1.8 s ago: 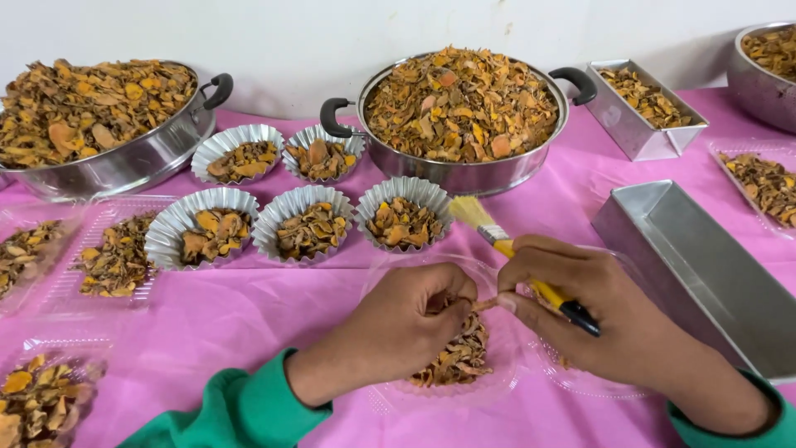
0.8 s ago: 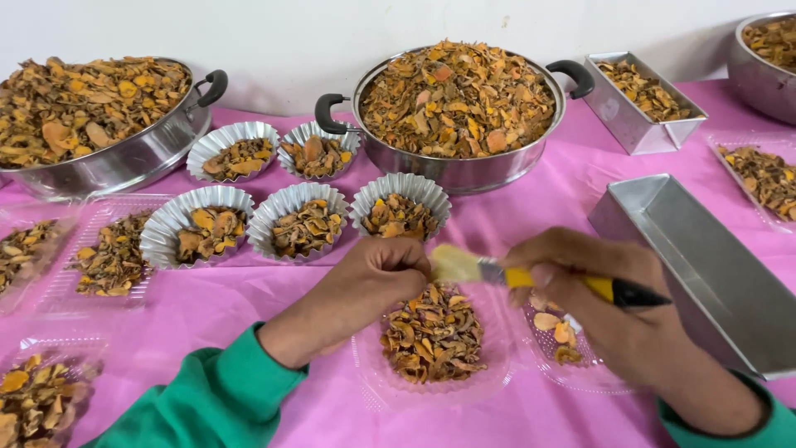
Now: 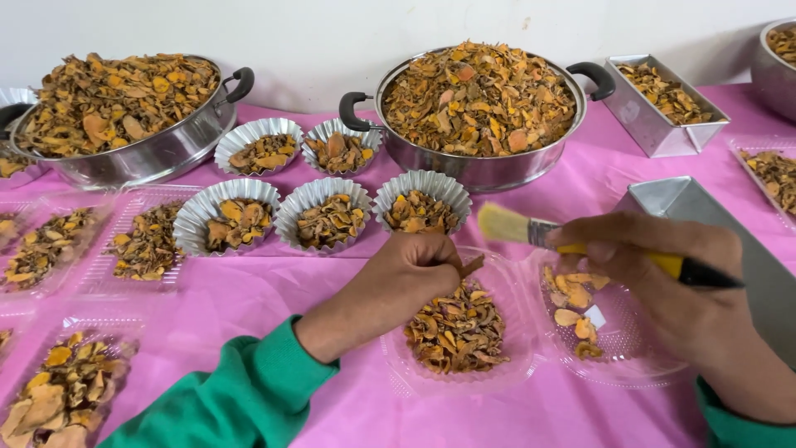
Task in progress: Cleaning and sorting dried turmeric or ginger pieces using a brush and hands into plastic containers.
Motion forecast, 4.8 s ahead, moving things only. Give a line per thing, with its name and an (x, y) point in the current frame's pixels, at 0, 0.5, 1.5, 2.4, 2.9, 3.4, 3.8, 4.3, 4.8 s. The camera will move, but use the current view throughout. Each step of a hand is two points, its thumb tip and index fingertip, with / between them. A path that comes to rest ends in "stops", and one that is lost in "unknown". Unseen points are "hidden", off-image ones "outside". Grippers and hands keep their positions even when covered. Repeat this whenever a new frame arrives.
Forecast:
yellow-handled brush: (597, 248) (554, 269) (563, 278) (588, 263) (584, 255) (628, 215) (544, 272) (552, 301) (588, 283)
thin brown turmeric piece: (471, 265) (479, 270) (497, 282) (471, 258) hidden hidden hidden hidden hidden
left hand: (458, 277)/(441, 286) (494, 270)/(482, 285) (492, 286)/(495, 302) (466, 262)/(470, 277) (490, 298)/(500, 274) (400, 335)/(406, 347) (468, 303)/(454, 323) (463, 260)/(432, 272) (463, 255)/(449, 271)
right hand: (597, 249)/(565, 235) (517, 279)/(534, 297) (537, 268)/(520, 259) (580, 256)/(548, 251) (536, 262)/(543, 259) (607, 219)/(586, 217) (513, 278)/(507, 276) (552, 302)/(524, 282) (599, 282)/(577, 251)

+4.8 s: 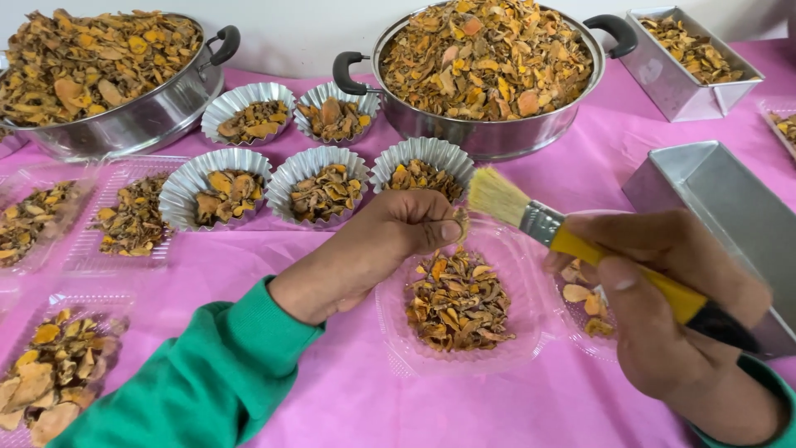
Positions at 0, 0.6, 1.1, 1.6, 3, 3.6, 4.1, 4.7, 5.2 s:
yellow-handled brush: (603, 258) (624, 240) (557, 241) (575, 254) (589, 255) (664, 173) (596, 217) (568, 235) (537, 258)
small yellow turmeric slice: (459, 224) (468, 226) (507, 238) (488, 238) (499, 234) hidden hidden hidden hidden
small tan turmeric slice: hidden hidden hidden hidden hidden hidden hidden (440, 267) (505, 281)
left hand: (464, 227)/(449, 245) (475, 230)/(455, 247) (496, 242)/(492, 248) (481, 244)/(468, 257) (491, 240)/(506, 240) (450, 299)/(430, 306) (425, 280)/(429, 293) (446, 274)/(449, 286) (510, 271)/(506, 287)
right hand: (616, 256)/(592, 223) (625, 232)/(591, 206) (527, 271)/(515, 253) (572, 277)/(549, 241) (559, 252)/(545, 229) (644, 167)/(615, 190) (574, 228)/(558, 237) (532, 249)/(532, 257) (500, 283)/(507, 292)

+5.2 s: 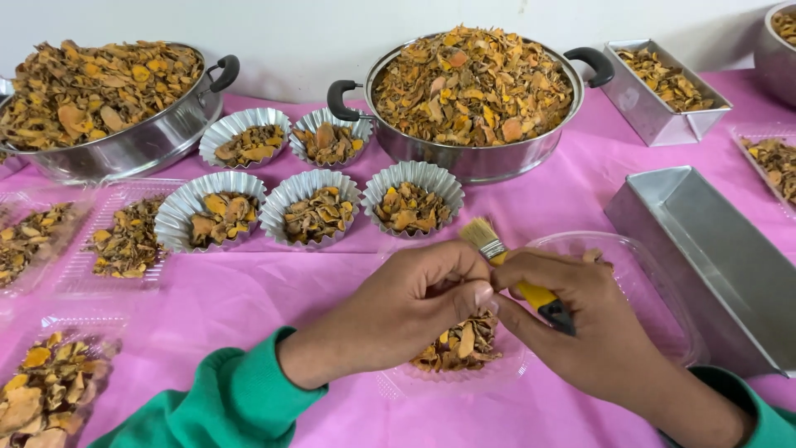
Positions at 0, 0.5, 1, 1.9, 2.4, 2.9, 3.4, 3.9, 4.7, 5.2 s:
yellow-handled brush: (519, 276) (530, 276) (564, 273) (544, 312) (582, 312) (538, 272) (539, 278) (559, 307) (562, 253) (655, 193)
small tan turmeric slice: (488, 299) (496, 290) (464, 259) (452, 249) (456, 248) (486, 274) (485, 270) (442, 241) (487, 269) hidden
left hand: (490, 289)/(489, 304) (482, 299)/(483, 309) (456, 268)/(434, 282) (445, 266)/(418, 270) (445, 262)/(430, 277) (478, 279)/(470, 290) (478, 273)/(491, 279) (453, 263)/(423, 270) (475, 286)/(457, 295) (469, 333)/(452, 341)
right hand: (484, 300)/(491, 309) (498, 298)/(506, 308) (560, 276)/(549, 241) (568, 327)/(524, 302) (578, 314)/(555, 290) (498, 284)/(502, 277) (498, 293)/(499, 287) (575, 327)/(543, 276) (548, 263)/(525, 255) (606, 199)/(616, 214)

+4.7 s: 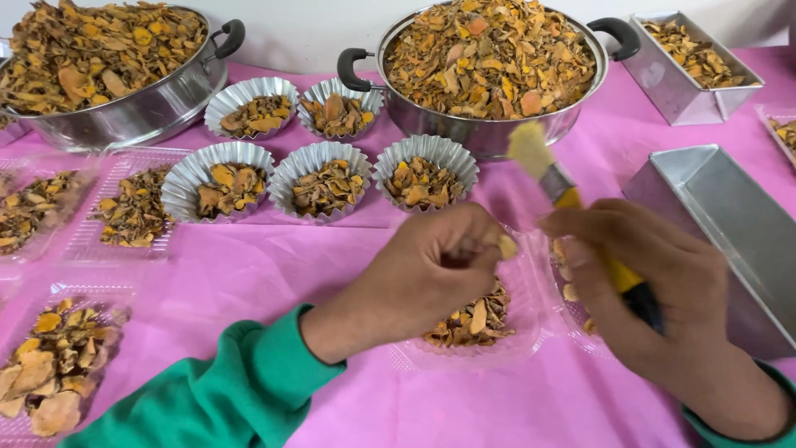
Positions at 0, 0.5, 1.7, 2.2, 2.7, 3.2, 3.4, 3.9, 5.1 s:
yellow-handled brush: (587, 230) (688, 170) (602, 272) (614, 303) (625, 295) (576, 243) (576, 251) (578, 262) (636, 309)
pale orange turmeric slice: hidden hidden (481, 229) (473, 212) (475, 206) (530, 251) (512, 248) (498, 249) (483, 235)
left hand: (492, 263)/(475, 271) (481, 312)/(464, 319) (474, 251)/(462, 260) (460, 231)/(447, 253) (462, 220)/(459, 252) (511, 269)/(523, 270) (498, 245)/(499, 255) (485, 267)/(461, 271) (481, 244)/(460, 263)
right hand: (572, 240)/(547, 232) (634, 176)/(644, 192) (617, 273)/(580, 235) (630, 306)/(602, 268) (629, 270)/(587, 260) (529, 266)/(534, 251) (538, 271)/(533, 262) (555, 288)/(533, 269) (650, 296)/(604, 280)

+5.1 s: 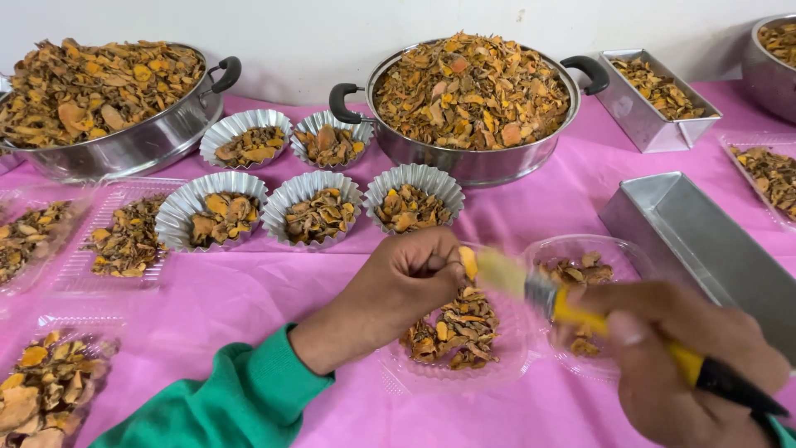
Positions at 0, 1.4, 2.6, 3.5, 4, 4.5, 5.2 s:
yellow-handled brush: (612, 330) (485, 258) (526, 281) (507, 288) (510, 287) (504, 291) (532, 312)
small ragged turmeric piece: hidden hidden hidden (462, 300) (471, 303) (474, 318) (421, 263)
left hand: (466, 269)/(446, 288) (394, 289)/(410, 266) (446, 318)/(435, 331) (459, 309)/(470, 319) (467, 312)/(476, 324) (469, 328)/(467, 340) (420, 267)/(403, 291)
right hand: (624, 317)/(582, 302) (486, 313)/(455, 290) (520, 293)/(496, 277) (474, 342)/(477, 299) (465, 343)/(479, 286) (474, 336)/(479, 289) (554, 340)/(537, 291)

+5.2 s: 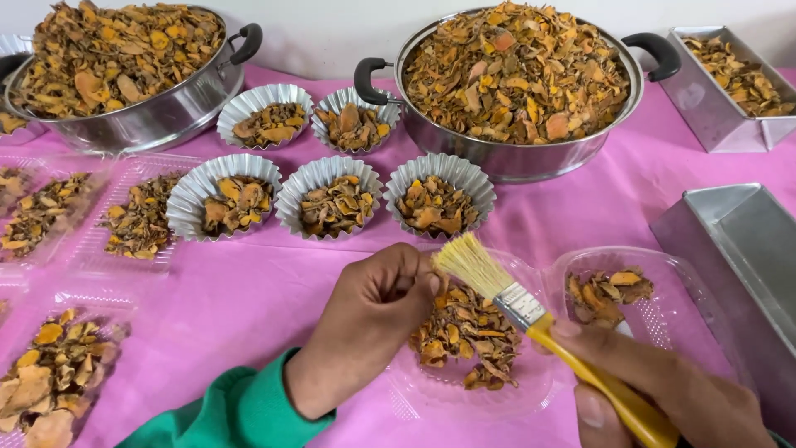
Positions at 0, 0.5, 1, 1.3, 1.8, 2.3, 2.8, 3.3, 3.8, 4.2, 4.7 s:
yellow-handled brush: (566, 348) (540, 351) (542, 366) (579, 348) (572, 345) (560, 346) (547, 345) (560, 334) (562, 322) (571, 313) (569, 311)
small ragged turmeric piece: (440, 276) (437, 285) (443, 273) (449, 274) (448, 274) (453, 279) (496, 349) (500, 357) (484, 327) (479, 322) (474, 319)
left hand: (439, 279)/(418, 307) (440, 294)/(415, 312) (438, 294)/(424, 309) (443, 288)/(427, 307) (439, 289)/(418, 310) (442, 295)/(434, 312) (472, 354)/(476, 356) (494, 357)/(492, 370) (485, 338)/(479, 358) (484, 342)/(476, 357) (479, 340)/(442, 351)
right hand: (590, 386)/(574, 325) (548, 380)/(531, 335) (564, 381)/(536, 348) (603, 390)/(594, 323) (588, 377)/(583, 325) (584, 355)/(538, 371) (521, 361)/(507, 341) (525, 352)/(514, 344) (540, 437)/(502, 349) (567, 389)/(500, 345) (564, 390)/(494, 342)

